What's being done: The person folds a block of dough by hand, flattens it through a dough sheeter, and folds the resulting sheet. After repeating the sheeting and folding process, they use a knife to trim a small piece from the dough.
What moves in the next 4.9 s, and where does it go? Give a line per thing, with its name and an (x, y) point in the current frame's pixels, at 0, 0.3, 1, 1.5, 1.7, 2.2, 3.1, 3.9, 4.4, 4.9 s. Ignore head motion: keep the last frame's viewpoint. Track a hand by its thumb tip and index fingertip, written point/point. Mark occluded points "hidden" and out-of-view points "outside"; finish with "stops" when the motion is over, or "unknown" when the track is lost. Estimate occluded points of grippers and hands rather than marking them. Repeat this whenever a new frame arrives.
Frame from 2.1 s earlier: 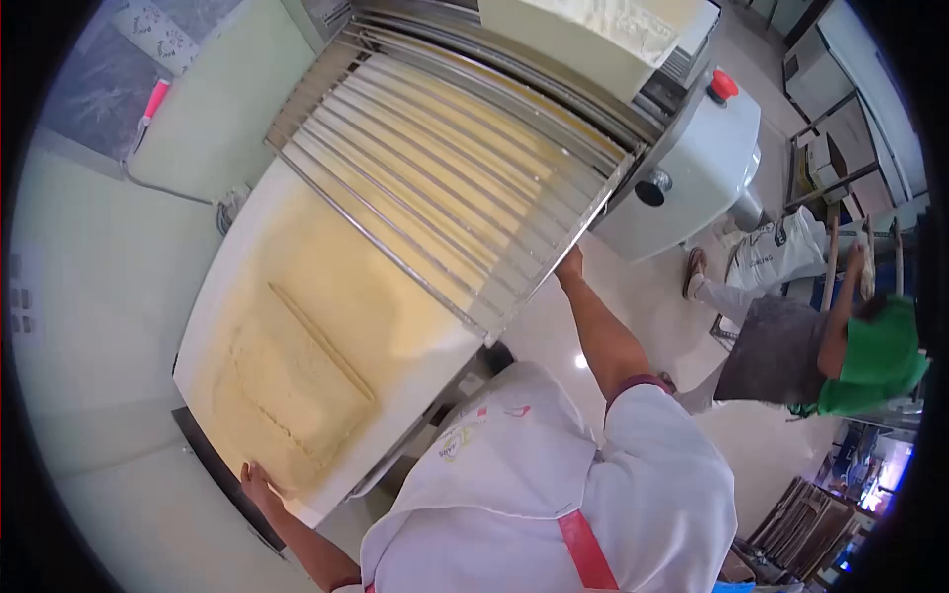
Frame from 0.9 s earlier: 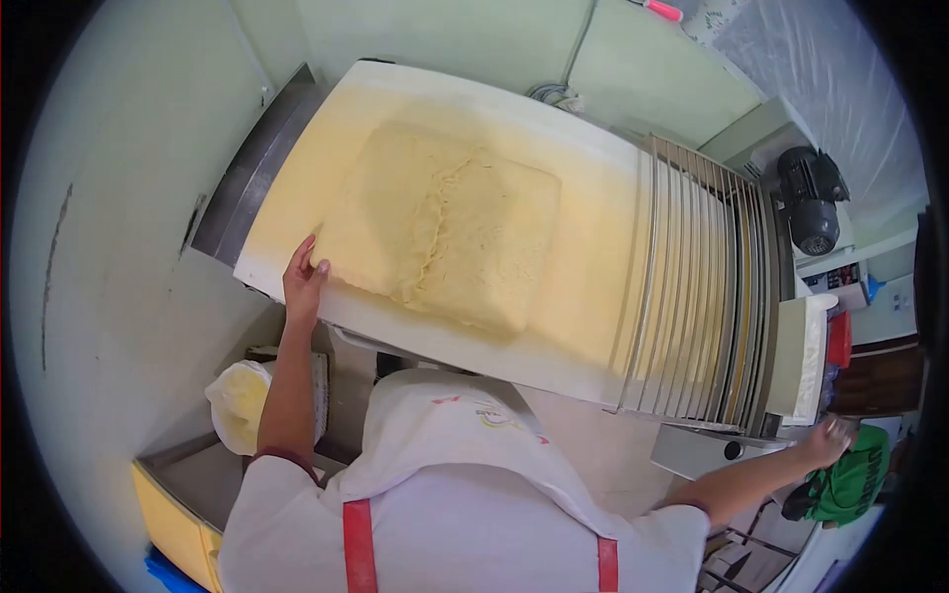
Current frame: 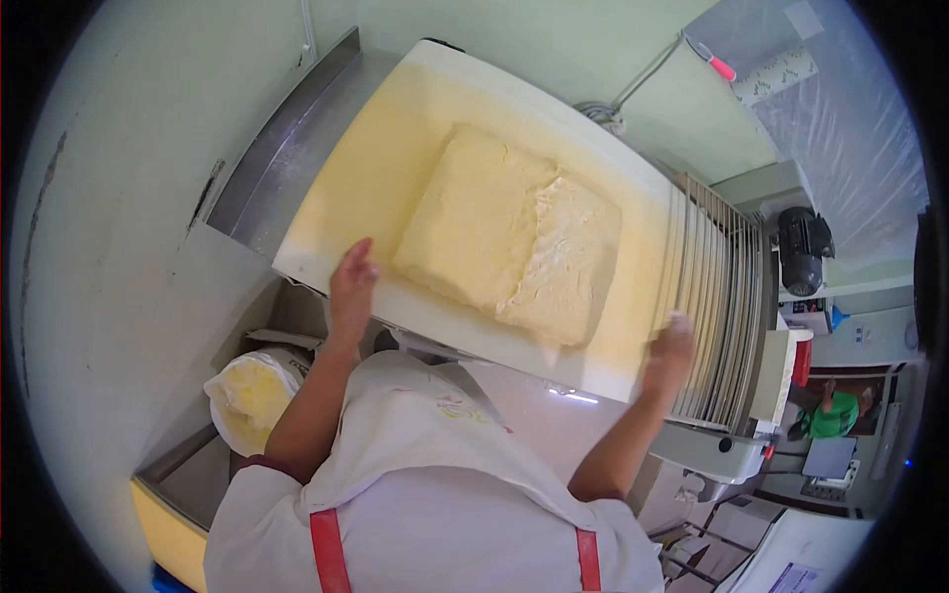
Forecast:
pale yellow dough slab: (512, 237) (512, 237) (512, 237) (508, 244) (517, 238) (523, 247) (598, 261) (609, 240) (611, 242) (606, 247)
left hand: (373, 269)/(366, 244) (381, 232)/(376, 200) (502, 164)/(499, 132) (487, 137)/(471, 150) (498, 139)/(482, 134) (559, 152)/(550, 136) (602, 162)/(584, 168) (578, 142)/(585, 149) (582, 152)/(583, 147) (583, 156)/(582, 148)
right hand: (679, 326)/(670, 316) (579, 300)/(581, 288) (671, 366)/(663, 367) (611, 219)/(605, 226) (614, 218)/(608, 213) (586, 251)/(567, 240) (666, 215)/(660, 221) (582, 150)/(603, 132) (602, 153)/(621, 135) unknown

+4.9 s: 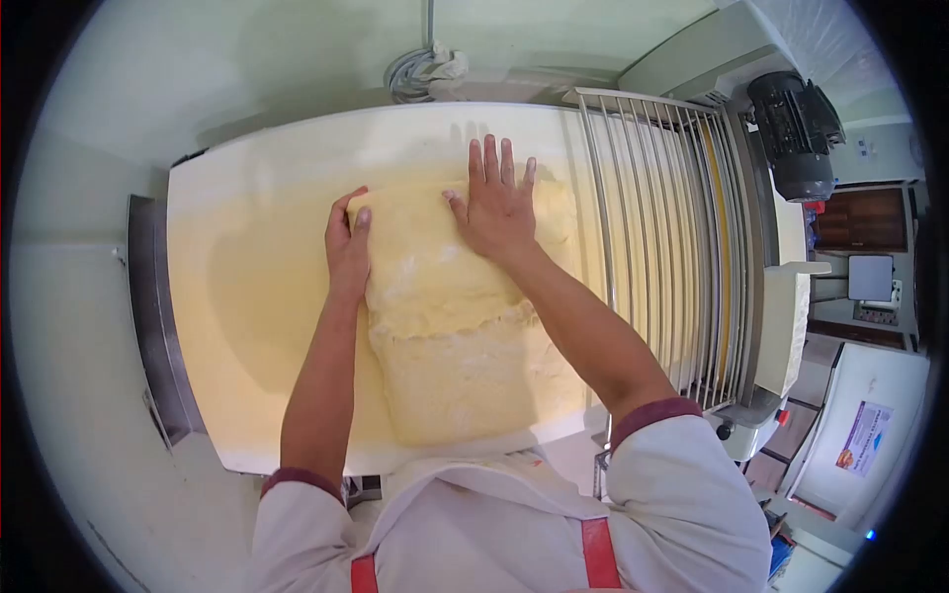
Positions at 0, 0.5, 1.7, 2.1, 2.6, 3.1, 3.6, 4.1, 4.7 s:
pale yellow dough slab: (467, 308) (475, 309) (473, 333) (464, 339) (465, 353) (465, 361) (466, 325) (474, 326) (483, 318)
left hand: (368, 211)/(366, 194) (369, 210)/(366, 192) (436, 420)/(415, 390) (432, 427)/(410, 396) (414, 430)/(411, 410) (399, 432)/(364, 404) (469, 316)/(465, 277) (471, 286)/(461, 241) (553, 286)/(560, 242)

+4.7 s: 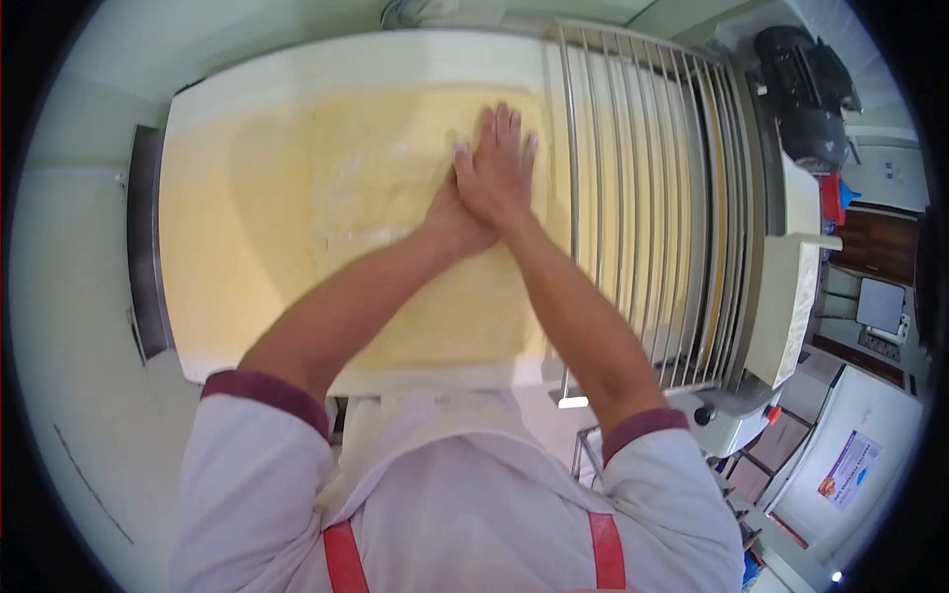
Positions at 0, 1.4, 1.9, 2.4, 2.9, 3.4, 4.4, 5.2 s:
pale yellow dough slab: (427, 230) (430, 217) (438, 216) (436, 209) (413, 203) (374, 198) (402, 134) (402, 134)
gray sheeter adjustment handle: hidden hidden hidden (672, 490) hidden hidden (717, 462) (771, 468)
left hand: (508, 205)/(517, 157) (444, 278)/(435, 225) (384, 294)/(372, 239) (366, 225)/(346, 180) (496, 307)/(481, 262) (556, 287)/(543, 246) (700, 434)/(691, 430) (708, 448)/(709, 439)
right hand: (457, 148)/(494, 109) (373, 250)/(379, 190) (310, 267)/(318, 208) (369, 212)/(394, 166) (754, 446)/(769, 414) (802, 358)/(798, 341) (778, 366)/(769, 368) (764, 434)/(770, 442)

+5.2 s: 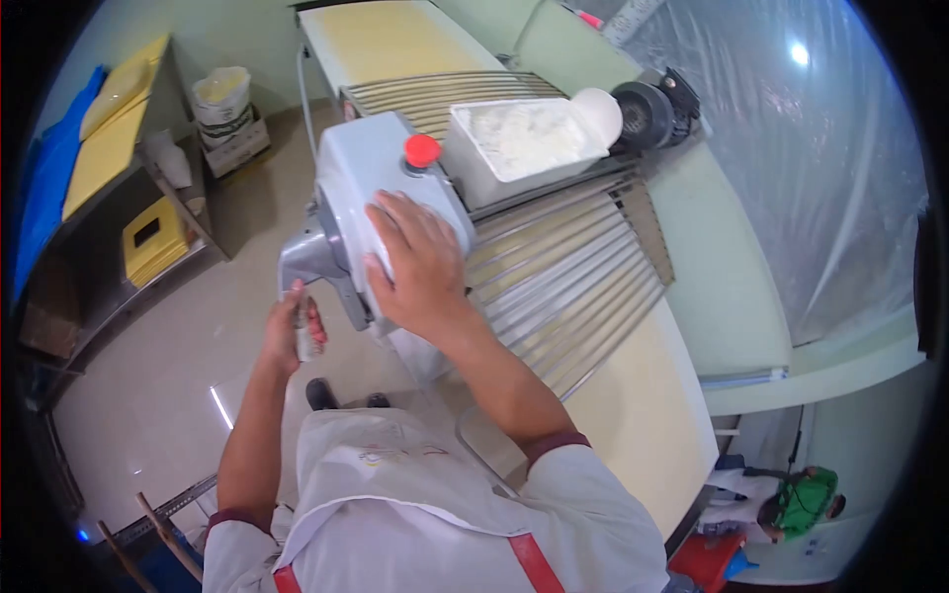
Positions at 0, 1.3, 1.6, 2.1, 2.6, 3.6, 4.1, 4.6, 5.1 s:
gray sheeter adjustment handle: (304, 274) (292, 267) (273, 256) (292, 248) (276, 251) (264, 254) (322, 241) (271, 246) (277, 255)
left hand: (296, 279)/(308, 313) (305, 296)/(316, 301) (305, 285)/(308, 285) (309, 279)/(308, 293) (307, 281)/(309, 294) (310, 286)/(310, 284) (314, 276)/(309, 283) (309, 290)/(311, 295) (314, 290)/(309, 297)
right hand: (378, 258)/(376, 207) (340, 130)/(364, 132) (315, 116)/(329, 110) (422, 253)/(420, 211) (466, 249)/(475, 228) (397, 245)/(408, 201) (363, 215)/(370, 166) (317, 141)/(337, 128) (324, 134)/(352, 135)

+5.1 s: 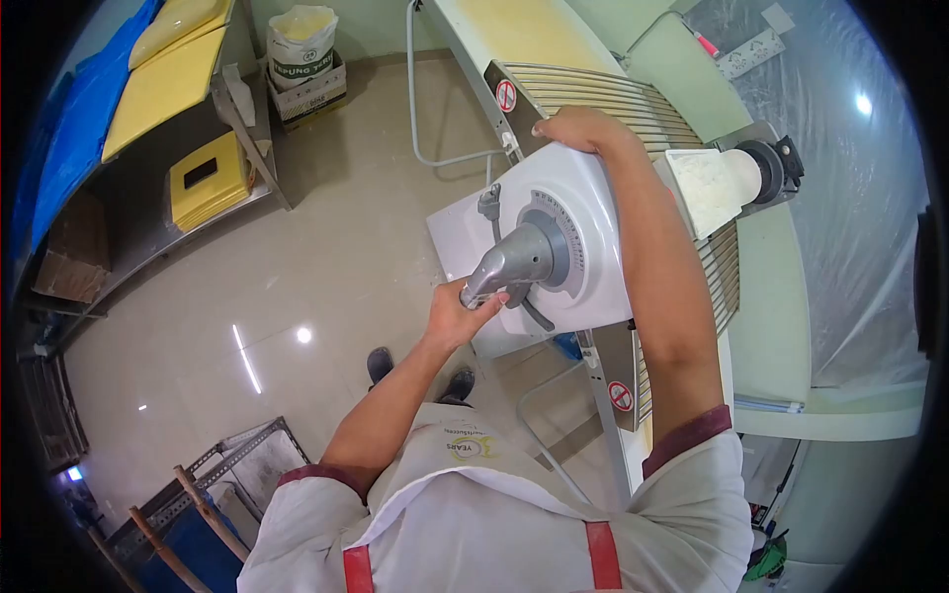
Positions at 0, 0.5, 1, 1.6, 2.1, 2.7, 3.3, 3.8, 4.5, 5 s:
gray sheeter adjustment handle: (501, 268) (500, 260) (459, 249) (451, 258) (472, 250) (498, 260) (492, 257) (483, 249) (455, 268) (455, 268)
left hand: (504, 297)/(488, 300) (497, 290)/(485, 282) (494, 277)/(477, 267) (495, 274)/(471, 266) (501, 275)/(478, 269) (500, 287)/(483, 280) (498, 284)/(481, 277) (497, 287)/(473, 249) (538, 76)/(512, 76) (537, 79)/(509, 76)
right hand: (541, 134)/(555, 138) (535, 114)/(545, 112) (683, 412)/(697, 409) (673, 384)/(687, 373) (646, 302)/(652, 281) (679, 292)/(659, 278) (714, 231)/(720, 208) (716, 175)/(709, 160) (686, 518)/(689, 517) (678, 515)/(678, 518)

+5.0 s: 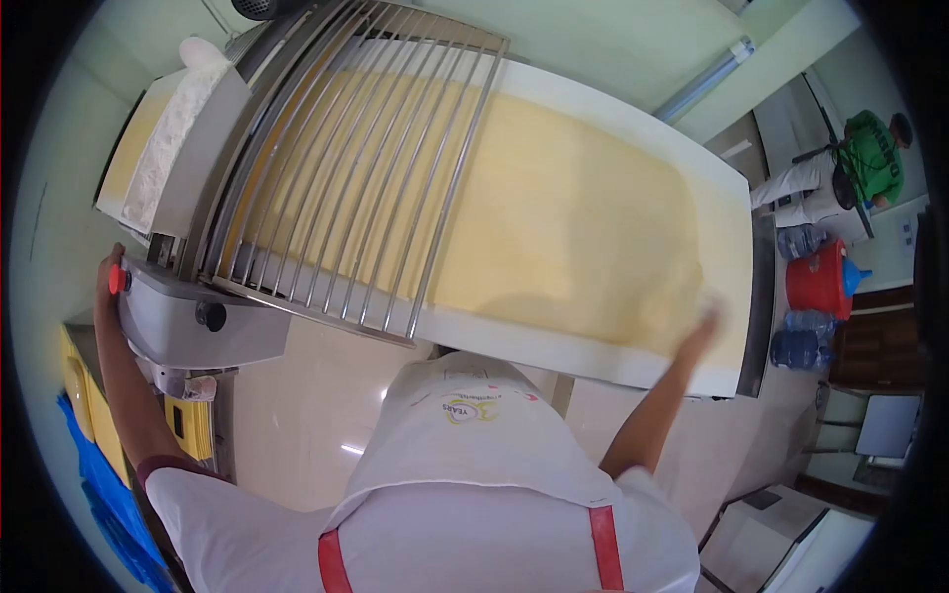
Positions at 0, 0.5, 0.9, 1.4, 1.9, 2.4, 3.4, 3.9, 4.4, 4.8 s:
pale yellow dough slab: (497, 215) (497, 215) (497, 215) (497, 215) (497, 302) (445, 313) (503, 200) (451, 187) (316, 190) (261, 185)
gray sheeter adjustment handle: (190, 387) (190, 387) (190, 387) (190, 387) (185, 359) (197, 349) hidden hidden (170, 381) (170, 381)
left hand: (119, 247)/(121, 257) (118, 251)/(123, 258) (116, 256)/(121, 264) (133, 247)/(143, 249) (172, 393)/(186, 376) (193, 379)/(190, 379) (114, 262)/(118, 245) (115, 261)/(120, 252) stops
right hand: (705, 317)/(714, 315) (587, 188)/(618, 182) (641, 167)/(675, 175) (670, 296)/(700, 309) (509, 286)/(548, 267) (466, 290)/(485, 261) (634, 258)/(670, 252) (639, 204)/(657, 198) (469, 258)/(492, 236) (410, 238)/(396, 200)

